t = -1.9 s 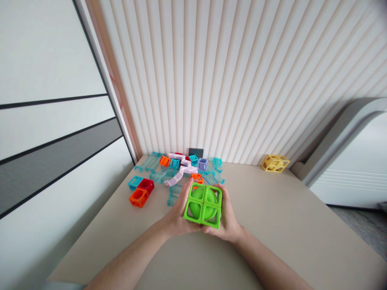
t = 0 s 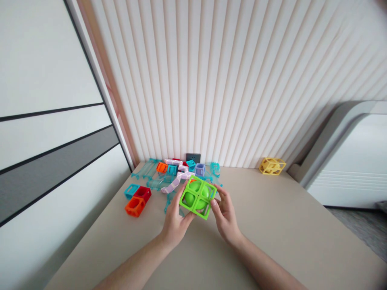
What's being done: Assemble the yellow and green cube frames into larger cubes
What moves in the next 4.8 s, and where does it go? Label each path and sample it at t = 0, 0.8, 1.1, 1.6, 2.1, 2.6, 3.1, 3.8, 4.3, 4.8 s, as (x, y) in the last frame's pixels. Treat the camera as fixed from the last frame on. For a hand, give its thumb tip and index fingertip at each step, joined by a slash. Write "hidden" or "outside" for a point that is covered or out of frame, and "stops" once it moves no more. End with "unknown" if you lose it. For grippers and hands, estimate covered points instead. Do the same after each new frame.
green cube frame assembly: (198, 197) (197, 198) (194, 199) (194, 199) (195, 201) (195, 199) (194, 199) (196, 199) (201, 197) (208, 195)
left hand: (198, 209)/(185, 183) (195, 204)/(185, 181) (198, 207)/(187, 183) (197, 207)/(189, 185) (197, 204)/(189, 187) (196, 205)/(187, 187) (197, 205)/(188, 188) (195, 204)/(187, 185) (193, 206)/(190, 182) (193, 205)/(198, 191)

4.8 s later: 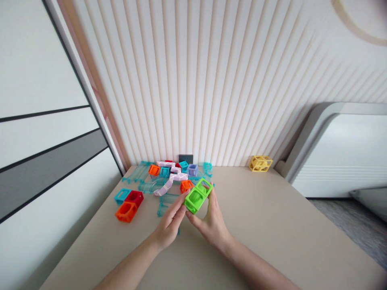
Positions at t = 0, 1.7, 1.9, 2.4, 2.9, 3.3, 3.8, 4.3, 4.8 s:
green cube frame assembly: (198, 196) hidden (271, 171) (270, 172) stops
left hand: (185, 207)/(190, 192) (188, 217)/(198, 219) (180, 208)/(189, 209) (176, 210)/(185, 211) (177, 210)/(185, 211) (179, 212)/(187, 214) (181, 215)/(187, 216) stops

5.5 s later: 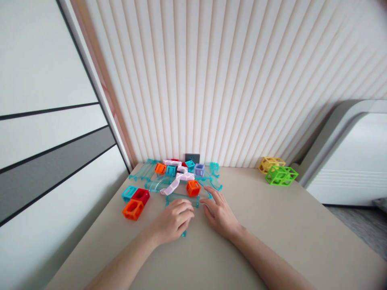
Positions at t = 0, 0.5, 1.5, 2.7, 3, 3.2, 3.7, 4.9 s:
teal cube block: (129, 193) (129, 193) (131, 191) (135, 187) stops
left hand: (188, 216)/(195, 220) (179, 201)/(186, 200) (138, 186)/(129, 193) (144, 185)/(130, 185) (144, 185)/(130, 184) (144, 185)/(131, 183) (144, 184)/(131, 182) (143, 183)/(135, 189)

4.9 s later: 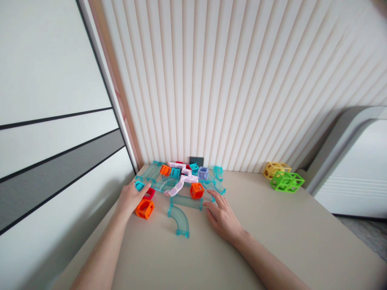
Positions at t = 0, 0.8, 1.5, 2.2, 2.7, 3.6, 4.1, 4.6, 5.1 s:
teal cube block: (139, 186) (140, 185) (151, 181) (169, 188) (172, 190) (174, 193) stops
left hand: (148, 184)/(141, 190) (149, 185)/(141, 186) (155, 182)/(149, 171) (173, 191)/(168, 180) (175, 192)/(172, 182) (179, 195)/(175, 184) stops
right hand: (210, 208)/(204, 206) (209, 209)/(203, 207) (210, 207)/(203, 204) (189, 170)/(189, 165) (191, 173)/(192, 168) (197, 168)/(194, 162) (197, 168)/(196, 160) (195, 166)/(195, 156) (195, 168)/(192, 155)

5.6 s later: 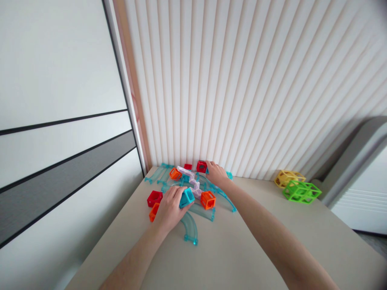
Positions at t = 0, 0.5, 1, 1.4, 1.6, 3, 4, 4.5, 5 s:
teal cube block: (184, 180) (184, 180) (184, 180) (183, 174) (182, 172) (193, 167) (194, 174) (196, 178) (199, 176)
red cube block: (202, 167) (200, 171) (201, 175) stops
right hand: (208, 173)/(205, 163) (208, 175)/(202, 166) (203, 172)/(198, 169) (188, 177)/(187, 175) (189, 175)/(184, 175) (192, 167)/(194, 165) (203, 172)/(197, 174) (194, 172)/(193, 174) (194, 171)/(194, 171)

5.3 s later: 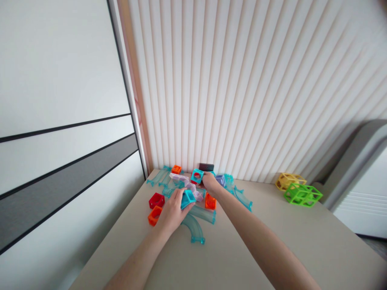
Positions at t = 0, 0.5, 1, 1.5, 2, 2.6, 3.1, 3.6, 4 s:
teal cube block: (187, 199) (199, 208) (214, 218) (214, 223) (214, 226) (211, 225) (215, 222) stops
teal cube block: (197, 176) (211, 185) (228, 206) (218, 206) (215, 209) (210, 207) stops
right hand: (194, 172)/(193, 174) (213, 188)/(212, 189) (233, 204)/(229, 203) (225, 213)/(220, 197) (219, 221)/(221, 201) (215, 221)/(212, 205) (220, 215)/(212, 207) (218, 218)/(213, 205) (218, 218)/(212, 208)

